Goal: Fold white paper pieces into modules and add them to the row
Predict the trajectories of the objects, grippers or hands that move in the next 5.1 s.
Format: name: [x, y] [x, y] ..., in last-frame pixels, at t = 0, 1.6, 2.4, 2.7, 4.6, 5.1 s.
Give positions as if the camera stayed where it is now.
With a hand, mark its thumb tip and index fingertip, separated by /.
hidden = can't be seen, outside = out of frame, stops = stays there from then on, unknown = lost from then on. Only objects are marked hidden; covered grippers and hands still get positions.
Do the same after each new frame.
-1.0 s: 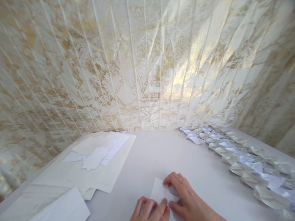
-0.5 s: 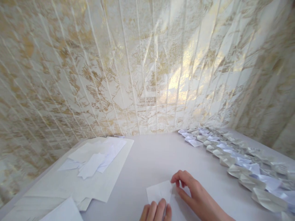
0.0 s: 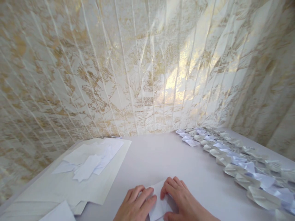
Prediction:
right hand: [170, 216]/[163, 202] [166, 216]/[167, 220] [164, 212]/[164, 214] [163, 214]/[165, 216] [171, 205]/[155, 203] [160, 200]/[155, 204]

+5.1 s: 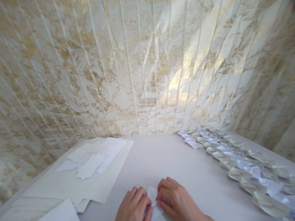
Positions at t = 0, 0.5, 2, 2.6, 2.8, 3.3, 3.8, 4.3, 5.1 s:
small folded white paper: [155, 206] [151, 207] [154, 195] [153, 192] [154, 192] [153, 191] [153, 191] [155, 192] [152, 191]
left hand: [144, 205]/[147, 209] [145, 201]/[147, 195] [144, 205]/[148, 206] [146, 194]/[146, 200] [145, 193]/[146, 199] [147, 194]/[147, 198] [146, 193]/[147, 195] [142, 193]/[148, 192] [150, 199]/[150, 198]
right hand: [161, 201]/[157, 205] [158, 198]/[155, 194] [165, 199]/[163, 202] [160, 187]/[162, 192] [160, 187]/[162, 190] [160, 187]/[161, 189] [160, 192]/[160, 188] [171, 190]/[161, 185] [158, 198]/[154, 198]

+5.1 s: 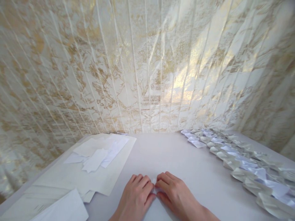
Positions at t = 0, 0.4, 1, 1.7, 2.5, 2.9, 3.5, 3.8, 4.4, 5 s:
small folded white paper: [154, 186] [154, 184] [154, 185] [153, 183] [155, 185] [164, 187] [166, 197] [166, 187] [167, 191] [159, 185]
left hand: [152, 194]/[153, 192] [150, 190]/[152, 194] [152, 191]/[152, 197] [152, 191]/[154, 181] [156, 188]/[153, 177] [161, 192]/[156, 177] [162, 188]/[160, 186] [164, 192]/[156, 175] [158, 188]/[158, 177] [154, 184]/[151, 176]
right hand: [161, 193]/[156, 193] [162, 194]/[157, 194] [160, 194]/[158, 195] [161, 189]/[154, 190] [163, 194]/[152, 184] [170, 186]/[156, 182] [165, 189]/[153, 191] [164, 183]/[156, 179] [163, 183]/[153, 189] [159, 184]/[158, 191]

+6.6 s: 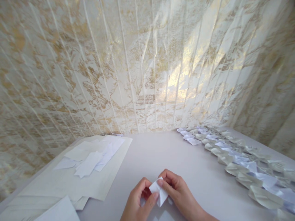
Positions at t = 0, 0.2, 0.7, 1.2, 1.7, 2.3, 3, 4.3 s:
small folded white paper: [159, 191] [155, 197] [157, 192] [158, 188] [153, 186] [154, 192] [152, 192] [157, 184]
left hand: [157, 190]/[153, 197] [153, 184]/[152, 197] [152, 183]/[153, 198] [152, 185]/[157, 189] [155, 184]/[155, 184] [156, 186]/[156, 190] [152, 182]/[154, 193] [154, 184]/[156, 193]
right hand: [158, 179]/[161, 188] [153, 193]/[151, 180] [156, 199]/[151, 181] [160, 191]/[157, 185] [164, 186]/[158, 186] [159, 186]/[158, 188] [159, 195]/[155, 200] [159, 182]/[165, 189]

